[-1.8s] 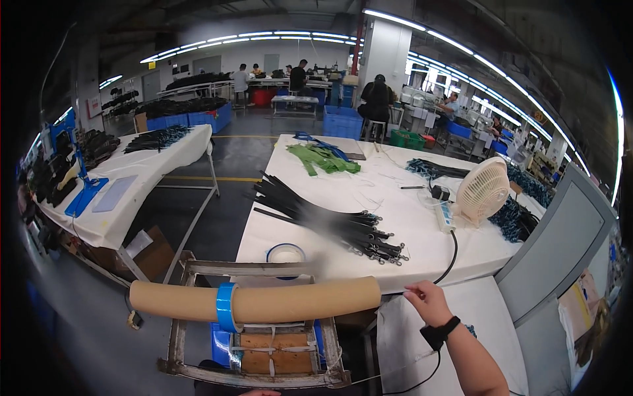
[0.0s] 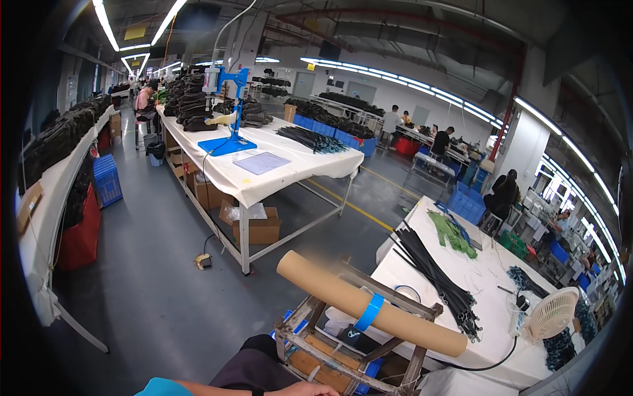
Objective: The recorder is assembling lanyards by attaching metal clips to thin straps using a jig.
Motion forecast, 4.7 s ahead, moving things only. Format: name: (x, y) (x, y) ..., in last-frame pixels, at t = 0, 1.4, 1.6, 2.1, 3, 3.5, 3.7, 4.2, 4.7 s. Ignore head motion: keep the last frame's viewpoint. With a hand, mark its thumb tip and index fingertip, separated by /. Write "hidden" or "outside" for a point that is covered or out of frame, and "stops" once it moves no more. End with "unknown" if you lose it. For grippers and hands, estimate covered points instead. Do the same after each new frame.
roll of blue protective film: (370, 312) (370, 312) (370, 312) (370, 312) (385, 314) stops
left hand: outside outside outside (324, 383)/(327, 376) outside outside outside outside outside/(320, 381)
right hand: outside outside outside outside outside/(335, 392) outside/(334, 393) outside outside outside

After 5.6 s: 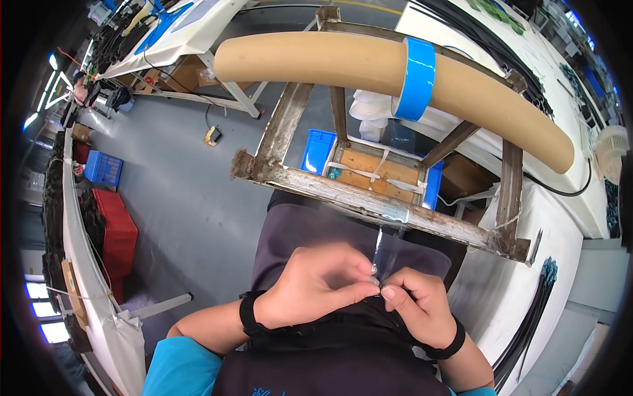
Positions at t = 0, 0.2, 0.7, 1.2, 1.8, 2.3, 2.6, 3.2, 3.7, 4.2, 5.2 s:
black strap with metal clip: (381, 290) (386, 294) (391, 289) (396, 289) (393, 297) (387, 292) (384, 295) (365, 280) (375, 292) (382, 299) hidden
small metal thread snips: (536, 247) (536, 247) (536, 247) (536, 247) (536, 247) (536, 247) (536, 247) (545, 239) (532, 248) (398, 293) hidden
left hand: (366, 289)/(364, 272) (369, 288)/(370, 266) (382, 271)/(389, 265) (378, 281)/(382, 274) (378, 303)/(382, 289) (373, 291)/(378, 280) (373, 300)/(372, 289) (353, 273)/(355, 269) (359, 286)/(370, 277) (363, 301)/(371, 292) (377, 289)/(380, 290)
right hand: (379, 299)/(384, 292) (375, 304)/(393, 282) (390, 299)/(405, 283) (388, 294)/(399, 282) (396, 300)/(406, 290) (384, 306)/(397, 286) (387, 302)/(390, 297) (535, 255)/(535, 252) (523, 263)/(524, 256) (408, 292)/(408, 289) unknown

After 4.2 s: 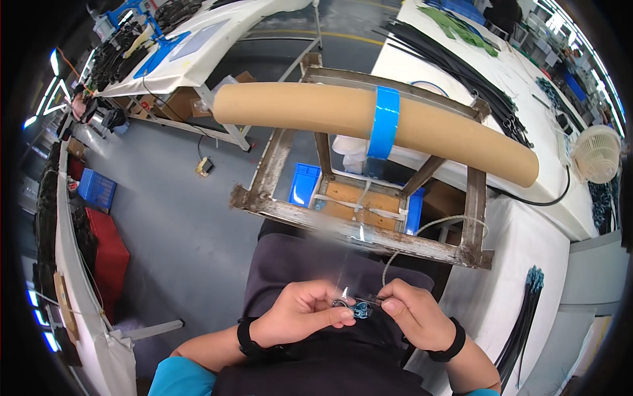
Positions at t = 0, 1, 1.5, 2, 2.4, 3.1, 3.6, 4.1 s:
black strap with metal clip: (361, 310) hidden hidden hidden hidden (532, 287) hidden hidden
small metal thread snips: (372, 301) hidden hidden (515, 262) (515, 262) (515, 262) (515, 262) hidden
left hand: (344, 312)/(351, 304) (355, 300)/(359, 302) (400, 290)/(411, 290) (342, 283)/(355, 259) (352, 278)/(362, 259) (349, 286)/(359, 267) (347, 276)/(356, 258) (331, 258)/(334, 261)

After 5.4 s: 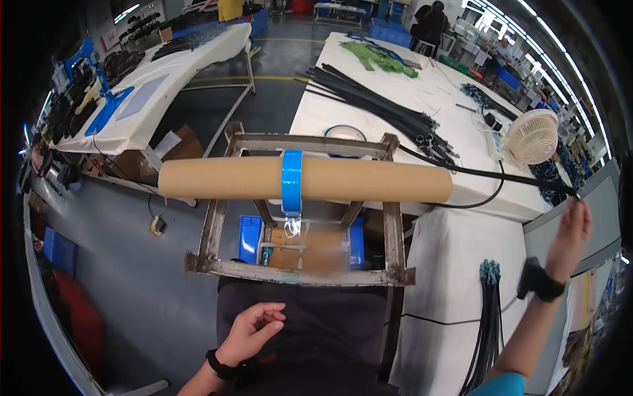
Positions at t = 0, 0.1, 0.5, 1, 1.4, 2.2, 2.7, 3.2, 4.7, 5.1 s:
black strap with metal clip: (566, 189) (604, 234) (510, 365) (312, 335) (324, 333) (304, 327) (311, 335) (311, 347) stops
left hand: (281, 325)/(282, 307) (285, 326)/(288, 309) (326, 354)/(338, 335) (322, 341)/(325, 332) (314, 335)/(316, 332) (297, 343)/(301, 337) (296, 350)/(302, 339) (295, 349)/(305, 329) (301, 351)/(300, 345) (304, 356)/(301, 345)
right hand: (581, 211)/(581, 202) (609, 258)/(609, 246) (527, 357)/(528, 344) (317, 356)/(324, 322) (322, 343)/(328, 328) (309, 335)/(307, 319) (316, 342)/(310, 326) (318, 358)/(304, 339) (312, 359)/(310, 338) (313, 360)/(314, 345)

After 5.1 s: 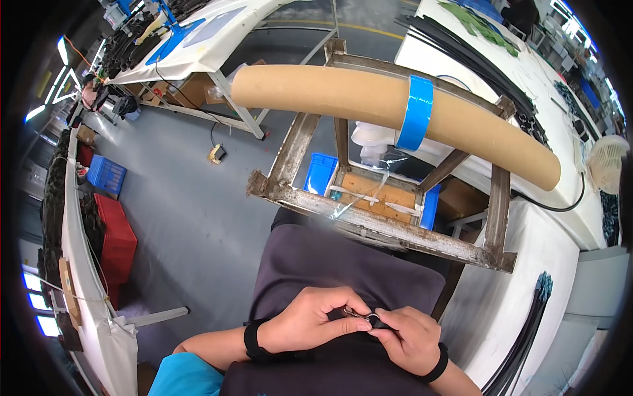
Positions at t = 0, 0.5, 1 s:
black strap with metal clip: (374, 320) (385, 318) (400, 319)
left hand: (364, 325)/(365, 310) (325, 234)/(308, 217) (357, 316)/(364, 318)
right hand: (370, 330)/(379, 314) (380, 326)/(390, 311) (394, 329)/(404, 310)

